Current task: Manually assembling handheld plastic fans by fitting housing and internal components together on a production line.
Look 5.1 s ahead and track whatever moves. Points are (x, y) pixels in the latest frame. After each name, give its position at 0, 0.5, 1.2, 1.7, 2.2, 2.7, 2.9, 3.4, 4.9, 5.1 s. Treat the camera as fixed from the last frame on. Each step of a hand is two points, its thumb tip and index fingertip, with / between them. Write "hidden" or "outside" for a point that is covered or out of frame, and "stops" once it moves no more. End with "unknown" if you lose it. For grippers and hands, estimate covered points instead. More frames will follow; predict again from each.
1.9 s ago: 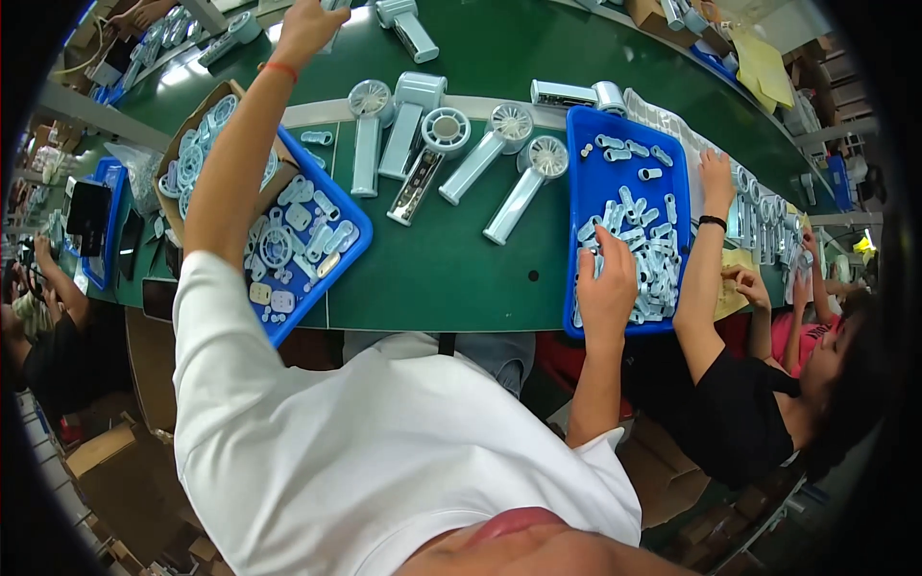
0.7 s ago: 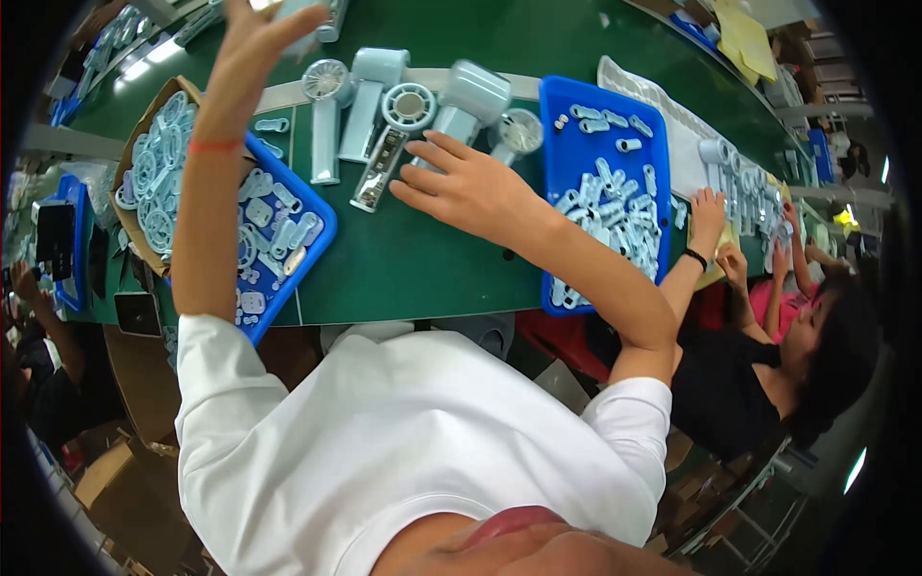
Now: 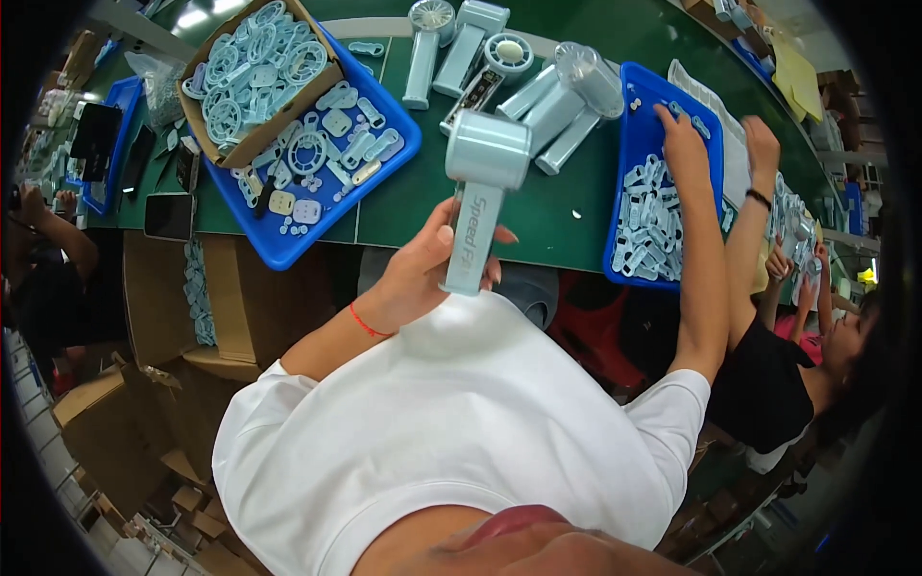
light blue handheld fan: (481, 187) (473, 182) (501, 183) (504, 180) (499, 179) (505, 184) (502, 182) (540, 227) (457, 217) (455, 214)
small light blue button cover: hidden (539, 226) (506, 218) (507, 215) (507, 214) (507, 218) (499, 212) hidden hidden hidden
left hand: (443, 223)/(482, 196) (489, 241)/(466, 177) (510, 256)/(478, 166) (507, 246)/(479, 166) (503, 243)/(477, 166) (498, 239)/(482, 180) (498, 238)/(486, 189) (450, 248)/(464, 229) (462, 239)/(471, 207) (463, 237)/(469, 206)
right hand: (671, 132)/(661, 108) (536, 226)/(538, 203) (503, 222)/(515, 204) (507, 213)/(520, 206) (506, 211)/(518, 205) (503, 211)/(517, 215) (504, 208)/(505, 206) (491, 229)/(499, 221) (479, 237)/(487, 200) (478, 235)/(488, 201)

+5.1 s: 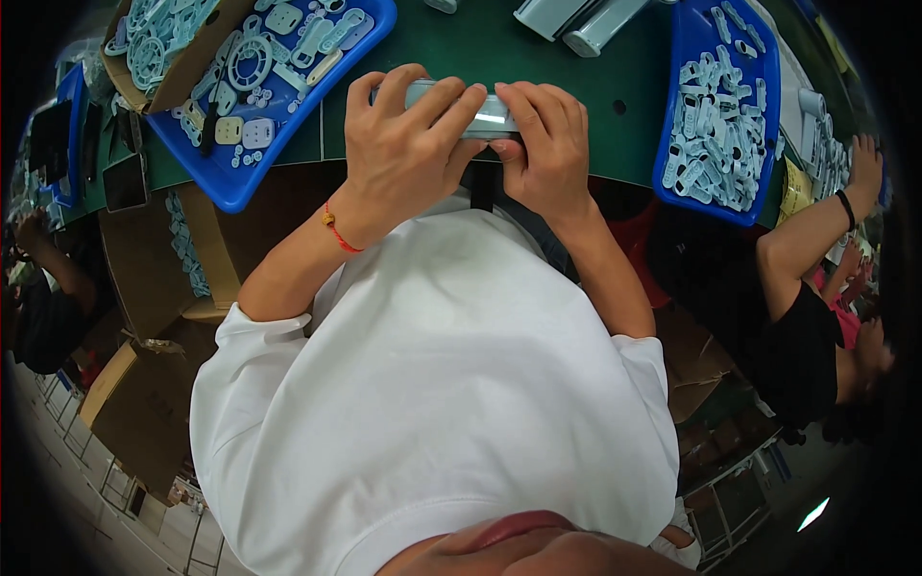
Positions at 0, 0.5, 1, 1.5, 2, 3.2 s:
light blue handheld fan: (458, 111) (498, 41) hidden outside hidden hidden
small light blue button cover: hidden hidden hidden hidden (694, 71) (546, 124)
left hand: (470, 139)/(476, 97) (517, 125)/(477, 43) unknown
right hand: (490, 136)/(502, 91) (496, 168)/(486, 99) (668, 78)/(678, 55) (654, 103)/(658, 86) (692, 68)/(698, 58) (544, 124)/(539, 87)

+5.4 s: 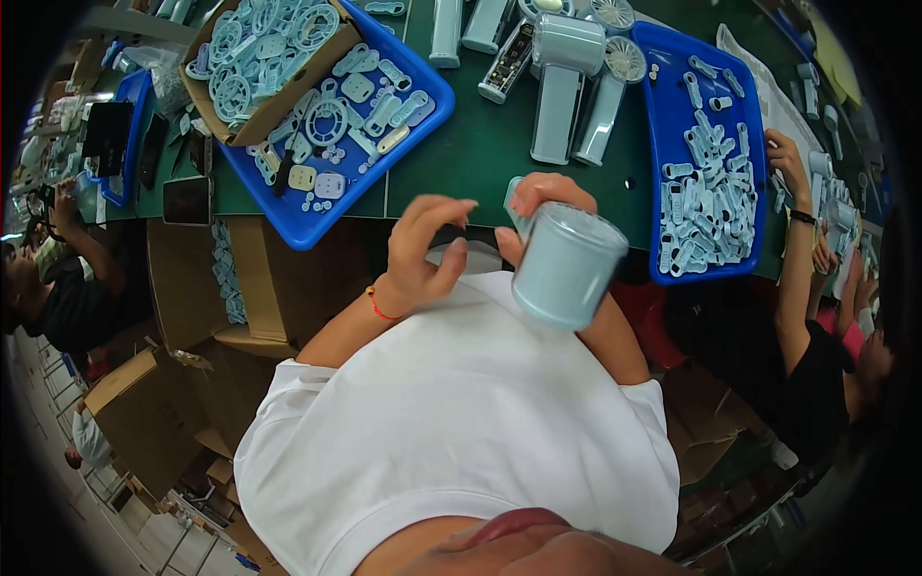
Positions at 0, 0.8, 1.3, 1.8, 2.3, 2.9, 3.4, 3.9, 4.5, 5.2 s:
light blue handheld fan: (559, 256) (479, 182) (486, 173) (489, 178) (466, 97) outside outside outside hidden hidden
light blue handheld fan: hidden hidden hidden hidden hidden outside outside outside (524, 153) (537, 164)
small light blue button cover: hidden (495, 202) (486, 185) (476, 166) (463, 144) hidden hidden hidden hidden hidden
small light blue button cover: hidden hidden hidden hidden hidden hidden (693, 154) (623, 172) (573, 203) (542, 208)
left hand: (458, 245)/(468, 202) (476, 206)/(494, 160) (491, 198)/(501, 160) (491, 199)/(502, 163) (507, 172)/(481, 113) outside outside unknown
right hand: (493, 223)/(511, 194) (506, 217)/(514, 170) (509, 200)/(518, 161) (513, 204)/(519, 166) (498, 228)/(519, 157) (663, 195)/(663, 170) (685, 160)/(691, 135) (619, 183)/(625, 160) (570, 211)/(579, 178) (545, 202)/(552, 191)

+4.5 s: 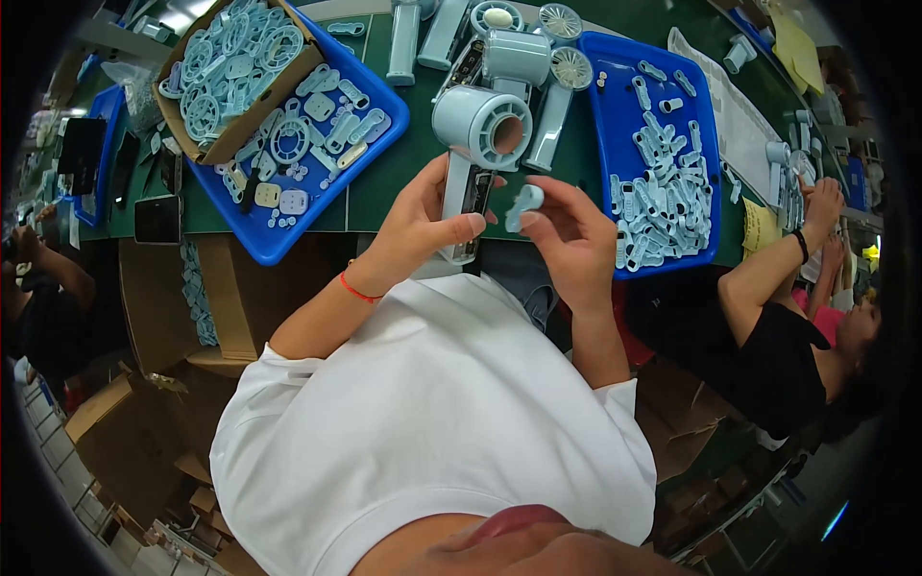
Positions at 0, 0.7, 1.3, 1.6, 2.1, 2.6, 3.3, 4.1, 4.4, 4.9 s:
light blue handheld fan: (474, 161) (488, 172) (484, 164) (487, 159) (485, 159) (486, 166) (487, 154) (496, 163) stops
small light blue button cover: (524, 206) (496, 213) (492, 204) (494, 200) (500, 200) (496, 205) (508, 192) (507, 208) (505, 205) (501, 202)
left hand: (483, 224)/(484, 161) (494, 245)/(468, 157) (490, 231)/(461, 156) (495, 231)/(462, 147) (507, 245)/(465, 145) (502, 245)/(461, 145) (509, 234)/(462, 143) (508, 247)/(471, 153) (507, 236)/(474, 154) (502, 232)/(474, 155)
right hand: (522, 214)/(529, 182) (498, 207)/(505, 196) (492, 201)/(502, 193) (497, 199)/(505, 189) (502, 201)/(514, 185) (500, 204)/(506, 195) (511, 189)/(521, 173) (507, 202)/(514, 192) stops

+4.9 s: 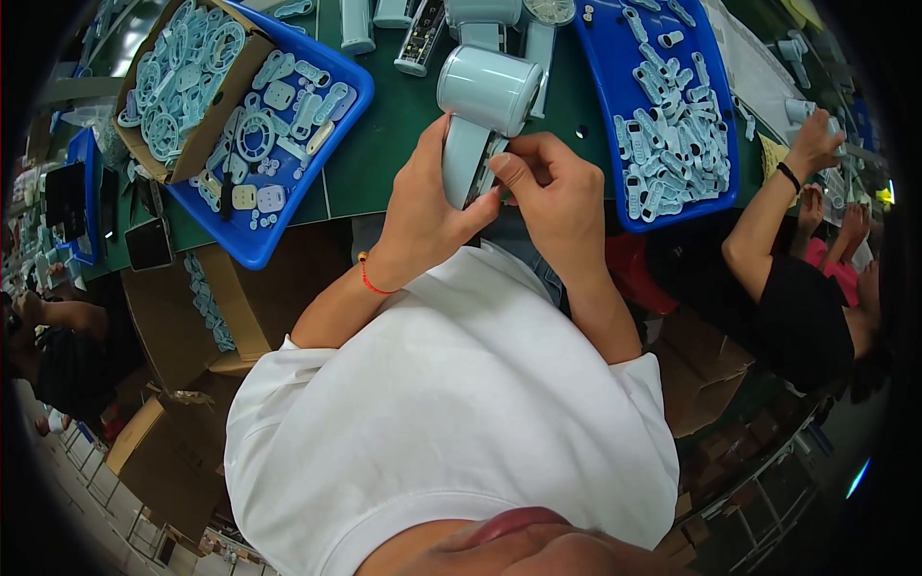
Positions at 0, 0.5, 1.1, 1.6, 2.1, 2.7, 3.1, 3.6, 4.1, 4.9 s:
light blue handheld fan: (478, 121) (474, 125) (481, 130) (527, 159) (554, 174) (536, 202) (560, 224) (564, 193) (550, 202) (493, 214)
light blue handheld fan: hidden hidden hidden hidden hidden outside outside outside (327, 24) (327, 24)
light blue handheld fan: hidden hidden hidden hidden hidden hidden hidden outside outside (275, 66)
left hand: (498, 197)/(454, 116) (487, 196)/(446, 118) (491, 204)/(463, 131) (493, 212)/(472, 117) (408, 175)/(422, 155) outside outside outside outside (222, 67)/(216, 63)
right hand: (497, 158)/(507, 152) (489, 165)/(502, 154) (488, 160)/(478, 163) (486, 205)/(489, 131) (509, 217)/(511, 173) (497, 186)/(505, 173) (508, 200)/(528, 171) (506, 184)/(523, 153) (502, 188)/(513, 174) (533, 59)/(493, 65)

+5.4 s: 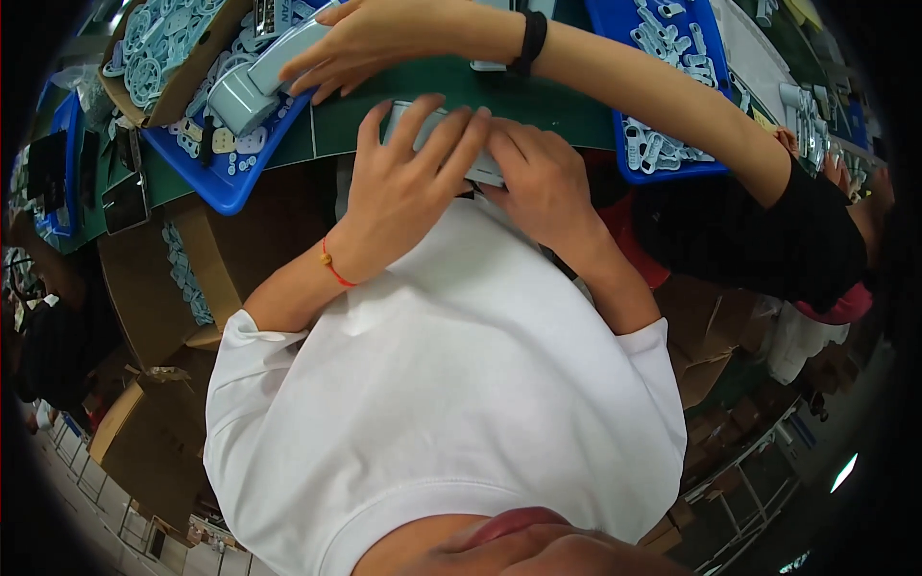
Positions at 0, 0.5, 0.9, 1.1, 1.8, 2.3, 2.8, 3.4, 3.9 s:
light blue handheld fan: (449, 141) (456, 120) (457, 116) (456, 120) (471, 105) (484, 74) (499, 73) (505, 66) (522, 67)
small light blue button cover: hidden (487, 143) (484, 139) (480, 143) (488, 122) (476, 119) (495, 115) (497, 104) (509, 105)
left hand: (463, 181)/(478, 121) (473, 141)/(477, 101) (468, 142)/(488, 100) (464, 144)/(483, 102) (468, 115)/(482, 71) (496, 163)/(451, 62) (496, 154)/(458, 61) (504, 129)/(477, 55) (510, 129)/(484, 45)
right hand: (482, 186)/(476, 119) (492, 147)/(494, 98) (491, 137)/(497, 99) (491, 141)/(495, 104) (491, 134)/(496, 86) (490, 138)/(482, 110) (502, 120)/(494, 105) (503, 104)/(483, 60) (503, 99)/(491, 51)

